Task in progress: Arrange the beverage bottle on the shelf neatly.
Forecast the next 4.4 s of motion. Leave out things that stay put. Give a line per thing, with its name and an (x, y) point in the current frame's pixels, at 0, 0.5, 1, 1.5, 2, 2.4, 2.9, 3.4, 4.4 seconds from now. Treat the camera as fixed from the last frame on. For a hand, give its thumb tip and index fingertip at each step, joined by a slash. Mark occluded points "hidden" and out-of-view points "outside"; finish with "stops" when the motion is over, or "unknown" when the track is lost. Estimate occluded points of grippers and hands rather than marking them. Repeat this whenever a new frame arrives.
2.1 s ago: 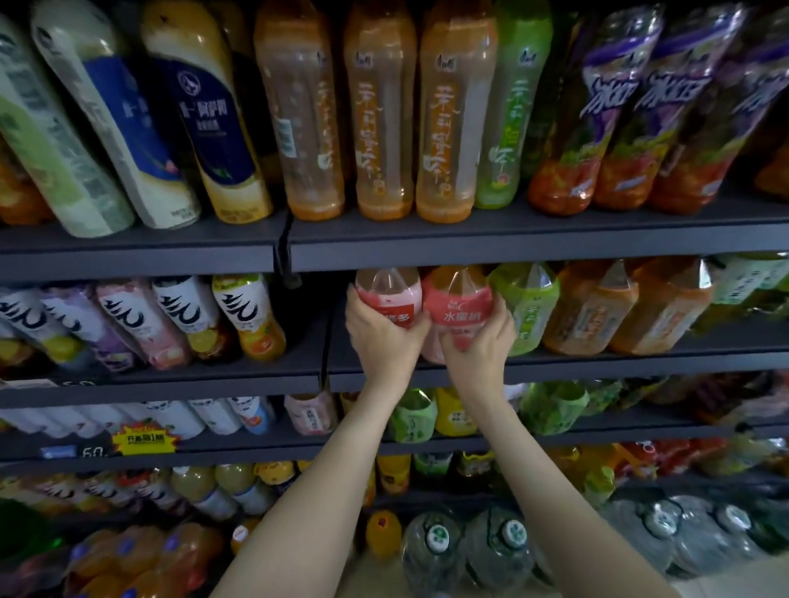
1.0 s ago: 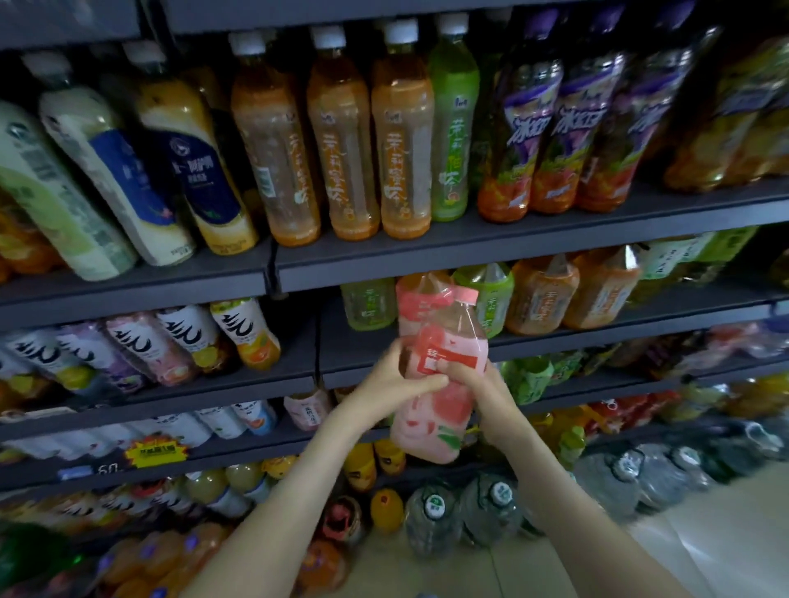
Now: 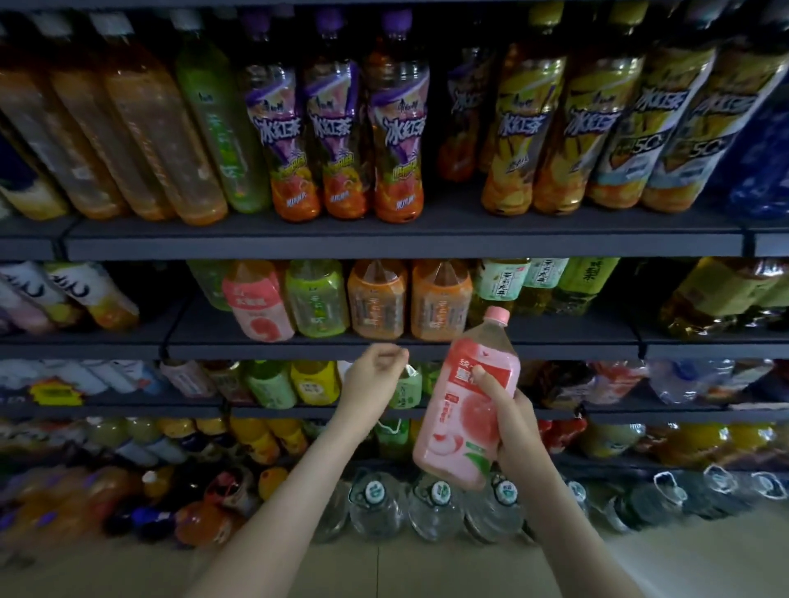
pale pink peach drink bottle with pink cap: (469, 404) (496, 363) (502, 348) (490, 332) (449, 301) (448, 300) (450, 300) (449, 297) (439, 299)
large orange-label tea bottle: (440, 300) (444, 295) (452, 301) (406, 345) (370, 354) (373, 357) (365, 358) (367, 365) (267, 375)
left hand: (407, 345)/(403, 348) (453, 297)/(416, 258) (482, 304)/(437, 270) (433, 348)/(387, 316) (377, 347)/(344, 314) (382, 343)/(348, 312) (375, 340)/(340, 310) (373, 333)/(342, 313) (240, 339)/(253, 331)
right hand: (470, 375)/(466, 382) (486, 359)/(504, 348) (493, 357)/(513, 338) (468, 344)/(500, 315) (433, 306)/(465, 274) (444, 301)/(481, 271) (437, 323)/(481, 285) (403, 325)/(443, 295) (250, 340)/(248, 343)

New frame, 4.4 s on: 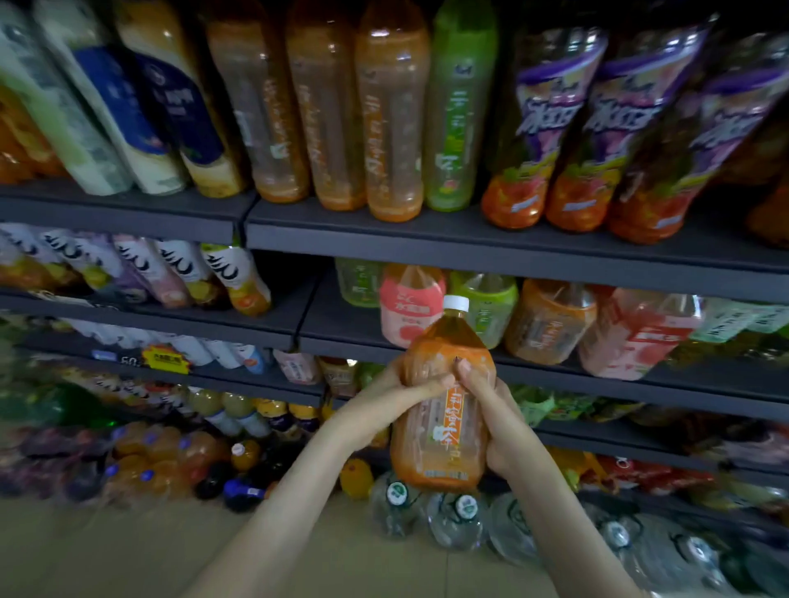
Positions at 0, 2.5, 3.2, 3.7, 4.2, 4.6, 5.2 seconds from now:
large orange-label tea bottle: (445, 401) hidden (414, 387) (409, 377) (456, 377) (482, 336) (489, 317)
large green-label tea bottle: (483, 306) hidden (344, 318) (346, 297) stops

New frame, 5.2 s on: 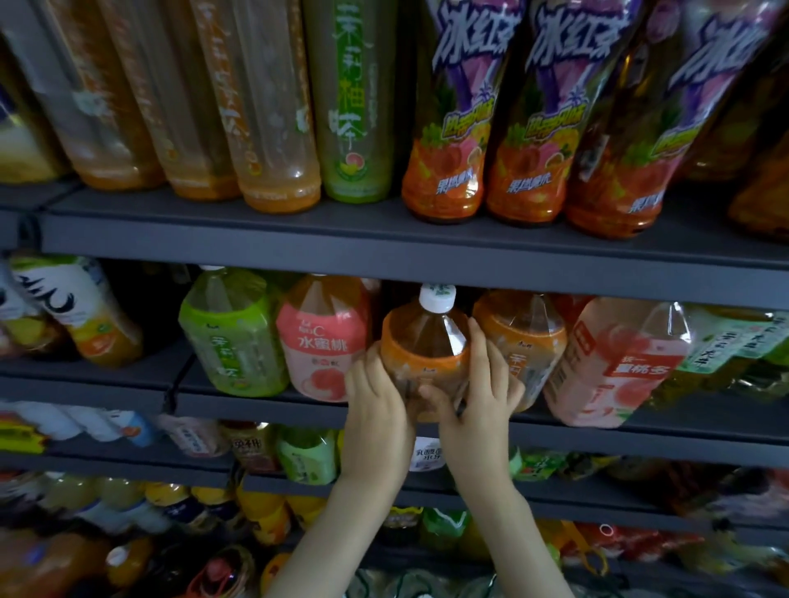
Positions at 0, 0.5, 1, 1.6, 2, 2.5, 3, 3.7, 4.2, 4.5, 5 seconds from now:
large orange-label tea bottle: (427, 351) (420, 337) stops
pink-label peach juice bottle with white cap: (323, 335) (323, 335) (337, 323) (300, 393) (326, 394) (535, 448) (621, 458) (478, 428) (431, 412) (425, 436) (530, 489)
large orange-label tea bottle: (523, 345) (523, 345) (523, 345) (523, 345) (523, 345) (523, 345) (530, 361) (327, 357) (347, 342) (329, 339) (329, 339)
left hand: (410, 396)/(383, 341) (392, 361)/(400, 331) (372, 344)/(296, 282) (345, 422)/(245, 361) (350, 432)/(278, 355) (475, 350)/(471, 323) (561, 342)/(522, 322) (322, 320)/(314, 317) (331, 282)/(311, 264) (387, 409)/(387, 372) (566, 517)/(509, 434)
right hand: (426, 380)/(469, 322) (433, 365)/(467, 307) (412, 377)/(461, 324) (307, 416)/(344, 346) (311, 435)/(369, 357) (515, 495)/(564, 419) (605, 499)/(645, 436) (446, 468)/(503, 408) (393, 440)/(451, 397) (408, 462)/(433, 434) (569, 518)/(530, 452)

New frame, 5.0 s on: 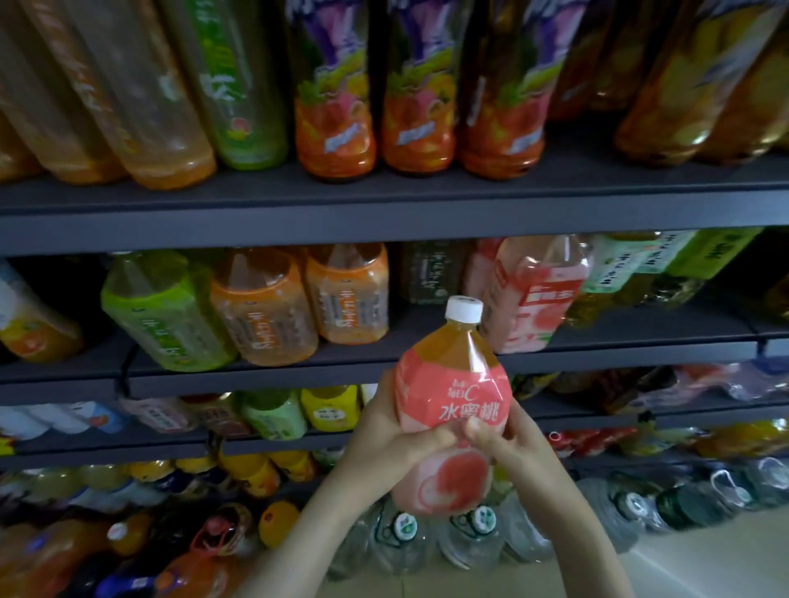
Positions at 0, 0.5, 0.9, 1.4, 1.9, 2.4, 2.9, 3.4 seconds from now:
pink-label peach juice bottle with white cap: (451, 413) (592, 400) (525, 479) (510, 508) outside outside hidden hidden
left hand: (476, 431)/(436, 370) (617, 424)/(571, 358) (548, 501)/(509, 434) (530, 555)/(500, 463) outside/(554, 591) outside (635, 508)/(650, 500) (654, 327)/(623, 281)
right hand: (466, 431)/(454, 382) (608, 438)/(579, 381) (556, 475)/(541, 420) (519, 498)/(551, 500) outside outside (615, 526)/(633, 510) (672, 354)/(704, 333)

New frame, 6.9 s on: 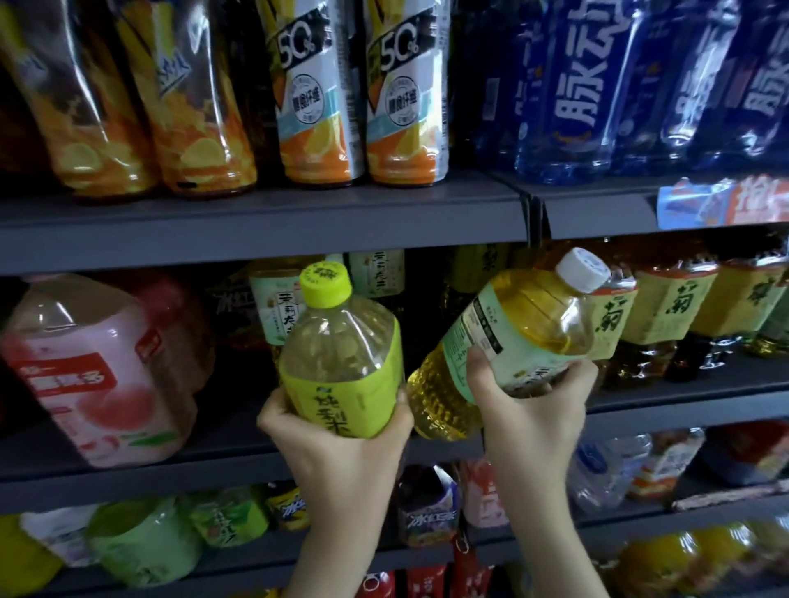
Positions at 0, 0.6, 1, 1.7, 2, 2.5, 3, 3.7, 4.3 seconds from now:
pear drink bottle with lime label and cap: hidden (259, 393) (224, 406) (452, 374) (467, 321) (464, 321) (480, 365) (510, 315) (511, 322)
jasmine tea bottle with mint-white label: hidden (435, 338) (382, 334) (365, 331) stops
yellow-label chrysanthemum tea bottle: (600, 321) (600, 321) (600, 321) (600, 321) (600, 321) (576, 324) (608, 340) (681, 377) outside

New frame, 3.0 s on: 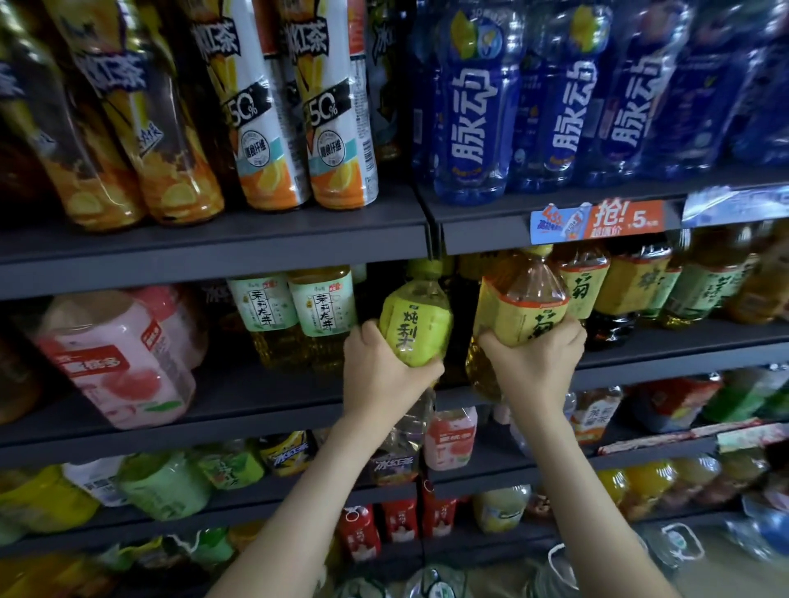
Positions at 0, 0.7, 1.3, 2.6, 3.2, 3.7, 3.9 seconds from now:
pear drink bottle with lime label and cap: (413, 345) (445, 303) stops
yellow-label chrysanthemum tea bottle: (518, 323) (562, 352) (671, 394) (678, 318) (577, 301) (573, 301) (571, 299)
yellow-label chrysanthemum tea bottle: (579, 286) (579, 286) (579, 286) (531, 298) (505, 306) (503, 308) (520, 300)
left hand: (440, 355)/(385, 328) (484, 313)/(417, 295) (546, 393)/(518, 354) (568, 313)/(499, 294) (534, 337)/(475, 306) (537, 345)/(479, 305) (575, 326)/(538, 289)
right hand: (483, 335)/(554, 312) (523, 358)/(601, 336) (621, 399)/(711, 389) (631, 334)/(705, 316) (554, 321)/(614, 285) (570, 327)/(622, 274) (609, 314)/(666, 285)

